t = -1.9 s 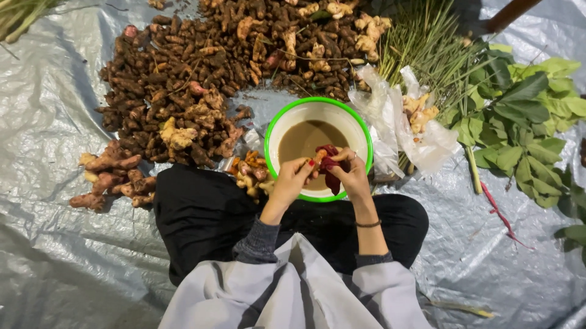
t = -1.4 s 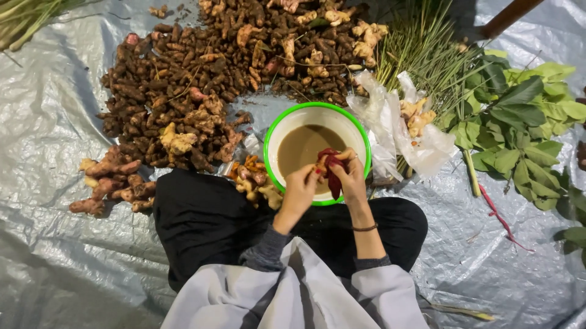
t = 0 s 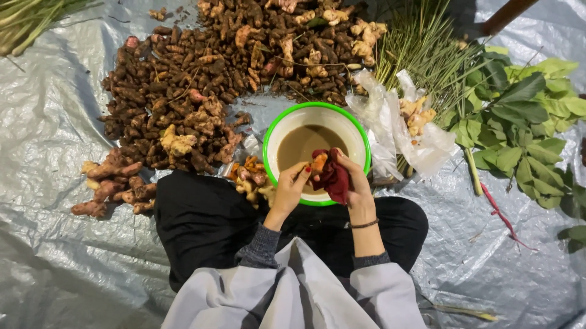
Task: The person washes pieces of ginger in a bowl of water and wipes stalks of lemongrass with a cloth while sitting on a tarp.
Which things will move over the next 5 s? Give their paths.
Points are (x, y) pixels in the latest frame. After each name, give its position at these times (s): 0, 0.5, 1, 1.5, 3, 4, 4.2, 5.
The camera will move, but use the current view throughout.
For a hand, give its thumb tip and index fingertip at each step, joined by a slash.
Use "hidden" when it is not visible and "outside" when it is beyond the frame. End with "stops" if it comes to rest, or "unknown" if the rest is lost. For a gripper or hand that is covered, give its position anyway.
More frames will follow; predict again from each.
dark red cloth: (334, 175) (330, 173) (324, 176) (324, 176) (324, 174) (317, 167) (318, 168) (320, 172)
left hand: (309, 167)/(319, 167) (314, 170)/(316, 168) (312, 173)/(313, 167) (311, 175)/(312, 169) (312, 172)/(308, 169) (299, 161)/(308, 180) (305, 165)/(313, 174) (313, 172)/(316, 176)
right hand: (334, 154)/(331, 150) (332, 163)/(338, 159) (327, 157)/(329, 159) (322, 156)/(323, 158) (327, 156)/(333, 157) (309, 172)/(311, 164) (314, 170)/(318, 165) (323, 160)/(327, 162)

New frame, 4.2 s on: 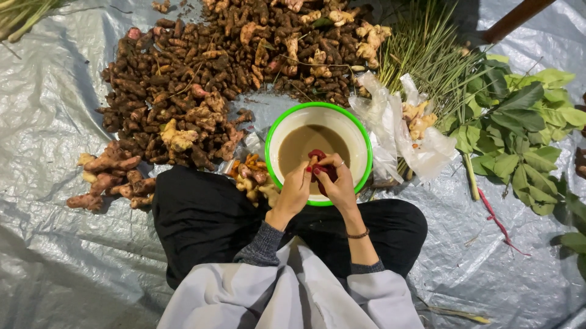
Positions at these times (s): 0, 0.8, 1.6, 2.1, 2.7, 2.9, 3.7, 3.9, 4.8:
left hand: (309, 164)/(316, 174) (315, 172)/(318, 175) (309, 177)/(317, 164) (307, 176)/(315, 162) (306, 177)/(313, 167) (309, 172)/(313, 166) (308, 171)/(312, 177) (313, 174)/(316, 177) (308, 167)/(309, 167)
right hand: (317, 169)/(322, 165) (326, 160)/(330, 162) (313, 170)/(320, 166) (313, 167)/(319, 165) (317, 155)/(321, 157) (316, 159)/(322, 158) (323, 159)/(329, 159) (321, 160)/(327, 160) (319, 166)/(326, 162)

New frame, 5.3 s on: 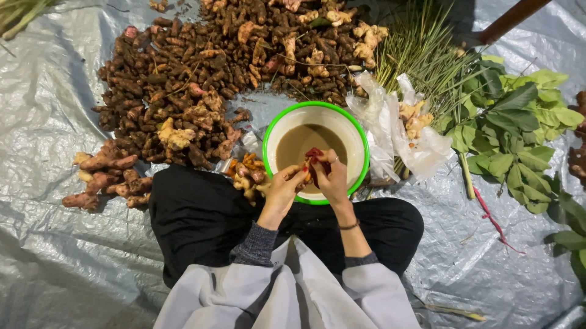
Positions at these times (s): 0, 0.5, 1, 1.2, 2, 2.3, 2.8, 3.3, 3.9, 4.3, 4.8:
dark red cloth: (316, 164) (315, 166) (315, 168) (318, 174) (319, 177) (319, 171) (321, 175) (316, 170) (317, 171) (321, 178) (315, 180)

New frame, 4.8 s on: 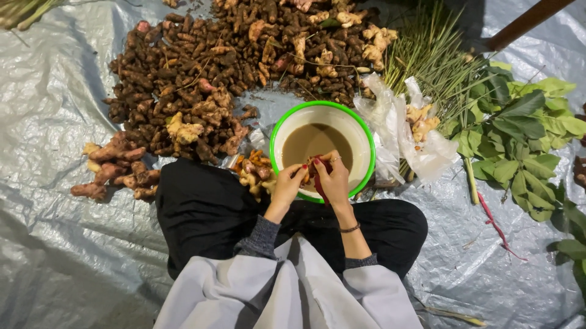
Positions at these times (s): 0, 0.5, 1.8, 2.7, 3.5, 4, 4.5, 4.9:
dark red cloth: (321, 177) (338, 174) (316, 173) (307, 167) (303, 169) (308, 169) (311, 173) (309, 166)
small orange ginger piece: (308, 168) (265, 152) hidden hidden hidden hidden hidden hidden
plastic bag with pale ginger: (424, 131) (424, 131) (424, 131) (423, 130) (423, 132) (428, 163) (436, 221) (436, 213)
left hand: (305, 166)/(308, 167) (268, 152)/(265, 149) (315, 158)/(315, 150) (300, 155)/(298, 149) (299, 156)/(297, 150) (304, 157)/(295, 154) (314, 152)/(297, 151) (301, 155)/(303, 150)
right hand: (314, 161)/(319, 161) (335, 156)/(340, 156) (360, 155)/(358, 144) (410, 176)/(412, 174) (428, 153)/(448, 166) (438, 186)/(442, 188) (431, 245)/(464, 263) (387, 146)/(418, 122)

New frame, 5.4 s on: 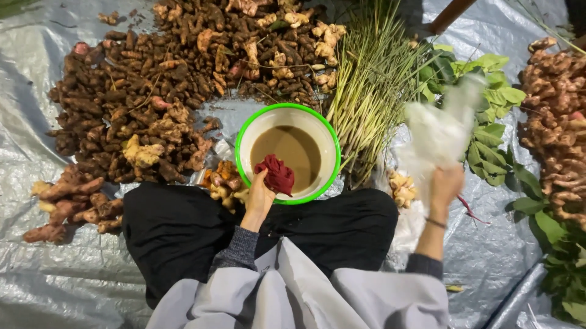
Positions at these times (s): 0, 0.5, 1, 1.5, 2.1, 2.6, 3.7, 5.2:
dark red cloth: (277, 175) (279, 173) (279, 167) (271, 176) (274, 173) (271, 172) (272, 173) (290, 172)
empty crumpled plastic bag: (441, 133) (449, 231) (452, 226) stops
left hand: (266, 167)/(269, 160) (274, 168)/(270, 158) (276, 163)/(270, 153) (250, 159)/(265, 154) (261, 158)/(272, 152) (260, 157)/(269, 151) (262, 159)/(270, 153) (290, 152)/(297, 159)
right hand: (437, 169)/(443, 165) (431, 203)/(463, 203) (286, 166)/(288, 157) (363, 146)/(359, 138) (341, 122)/(336, 108) (341, 117)/(345, 113) (336, 109)/(339, 112) (328, 178)/(317, 150)

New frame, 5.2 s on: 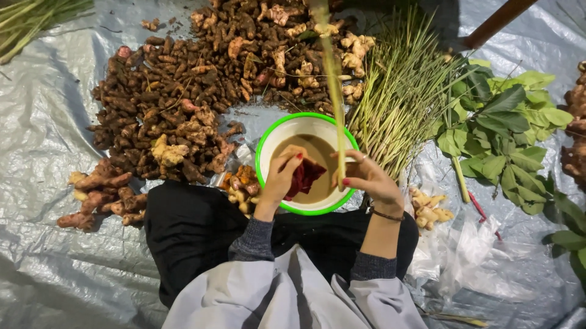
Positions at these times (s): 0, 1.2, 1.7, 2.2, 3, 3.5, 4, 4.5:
dark red cloth: (304, 175) (290, 172) (328, 155) (329, 153) (313, 164) (335, 159) (353, 157) (365, 152)
lemongrass stalk: (334, 96) (229, 115) (204, 129) (193, 144) (327, 112) (367, 123) (366, 133) (367, 144)
left hand: (305, 155)/(312, 164) (284, 159)/(289, 161) (258, 159)/(267, 158) (264, 159)/(255, 150) (303, 178)/(304, 188) (316, 182)/(318, 197) (319, 191)/(320, 205) (306, 207)/(308, 220)
right hand: (341, 184)/(333, 156) (297, 157)/(301, 155) (336, 139)/(328, 147) (351, 134)/(321, 131) (293, 167)/(297, 153) (331, 144)/(331, 146) (350, 139)/(354, 142) (366, 133)/(365, 138)

